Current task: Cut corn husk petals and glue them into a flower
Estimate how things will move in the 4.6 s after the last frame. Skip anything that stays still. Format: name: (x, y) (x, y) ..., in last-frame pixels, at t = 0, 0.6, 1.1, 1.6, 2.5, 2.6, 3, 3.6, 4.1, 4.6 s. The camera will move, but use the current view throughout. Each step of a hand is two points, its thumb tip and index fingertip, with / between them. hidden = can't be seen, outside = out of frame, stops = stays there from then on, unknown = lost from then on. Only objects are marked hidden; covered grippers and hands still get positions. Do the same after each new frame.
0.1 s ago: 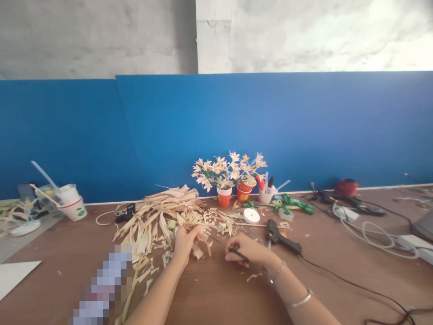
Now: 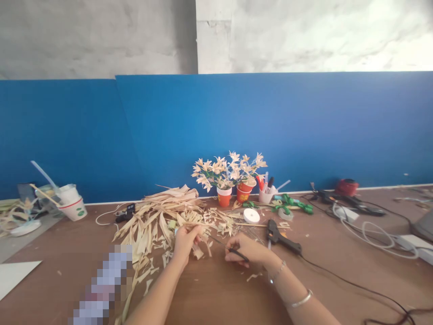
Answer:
right hand: (227, 259)/(230, 260) (227, 258)/(229, 261) (226, 259)/(228, 261) (226, 263)/(229, 263) (225, 264)/(228, 263) (224, 264)/(228, 263) (225, 264)/(229, 265) (227, 263)/(229, 263) (224, 255)/(227, 256) (217, 254)/(222, 255)

